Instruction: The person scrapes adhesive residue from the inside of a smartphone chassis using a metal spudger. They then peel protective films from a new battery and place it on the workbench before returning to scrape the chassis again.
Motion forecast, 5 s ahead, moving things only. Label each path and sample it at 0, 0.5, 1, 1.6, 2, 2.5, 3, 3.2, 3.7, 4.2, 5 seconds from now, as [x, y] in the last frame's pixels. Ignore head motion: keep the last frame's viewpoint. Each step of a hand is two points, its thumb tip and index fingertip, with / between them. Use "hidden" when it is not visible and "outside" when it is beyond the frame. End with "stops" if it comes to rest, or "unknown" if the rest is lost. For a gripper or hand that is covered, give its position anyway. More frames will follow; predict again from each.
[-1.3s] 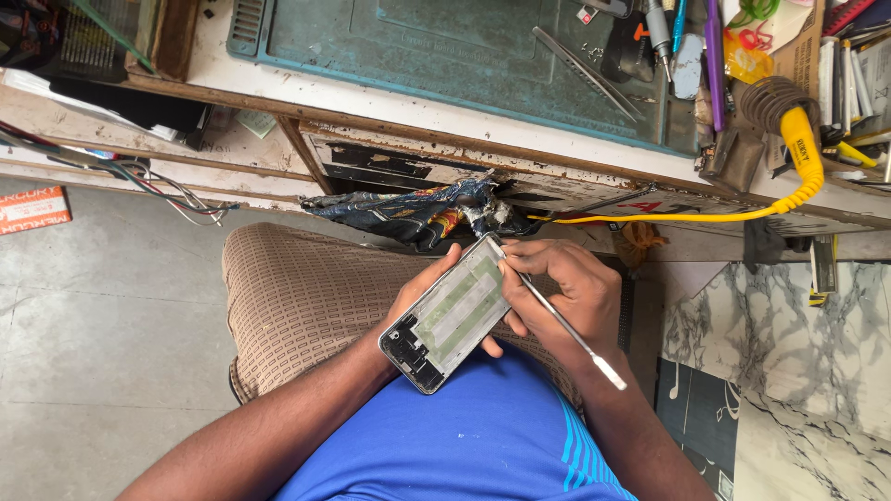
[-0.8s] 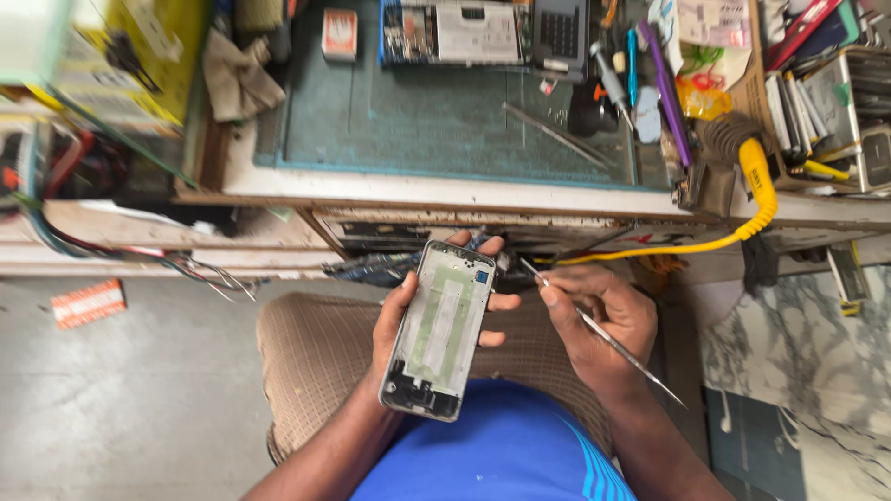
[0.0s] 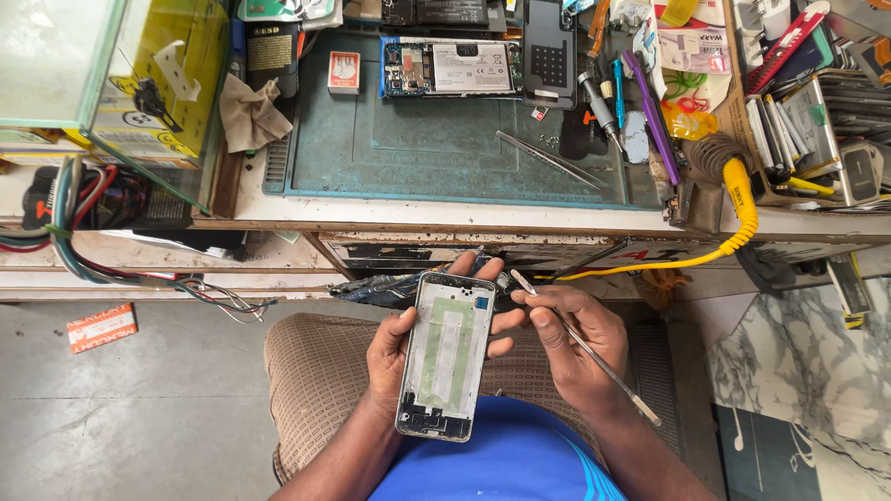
smartphone chassis: [445, 358] [447, 360] [445, 362] [449, 357] [472, 349] [479, 356] [482, 344] [477, 346] [487, 355] stops
metal spudger: [586, 348] [576, 353] [566, 353] [559, 353] [556, 346] [559, 344] [557, 342] [560, 367] [528, 352] stops
left hand: [410, 309]/[470, 252] [413, 309]/[470, 257] [413, 307]/[468, 260] [418, 313]/[466, 261] [417, 292]/[478, 262] [395, 286]/[483, 263] [411, 288]/[477, 259] [406, 289]/[475, 263] [409, 289]/[492, 279] stops
right hand: [541, 315]/[531, 303] [526, 326]/[519, 311] [510, 334]/[508, 314] [499, 338]/[504, 314] [499, 329]/[501, 304] [503, 327]/[500, 312] [514, 309]/[506, 281] [493, 330]/[481, 306] [466, 330]/[467, 318] [464, 326]/[466, 317] [467, 326]/[473, 320]

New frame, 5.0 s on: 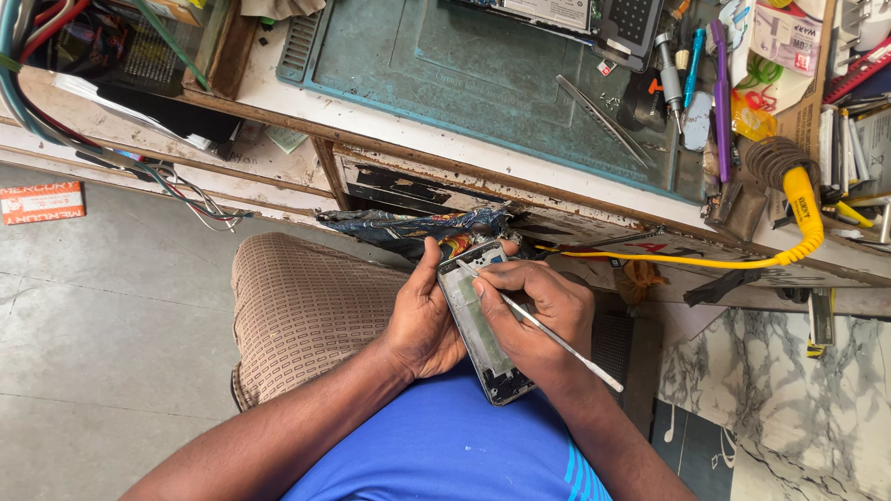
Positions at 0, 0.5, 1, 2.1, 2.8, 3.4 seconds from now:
metal spudger: [542, 327] [539, 324] [522, 322] [533, 323] [529, 320] [532, 332]
right hand: [478, 286]/[486, 282] [473, 288]/[479, 282] [462, 289]/[470, 284] [475, 285]/[484, 276] [466, 292]/[473, 286] [471, 309]/[478, 298]

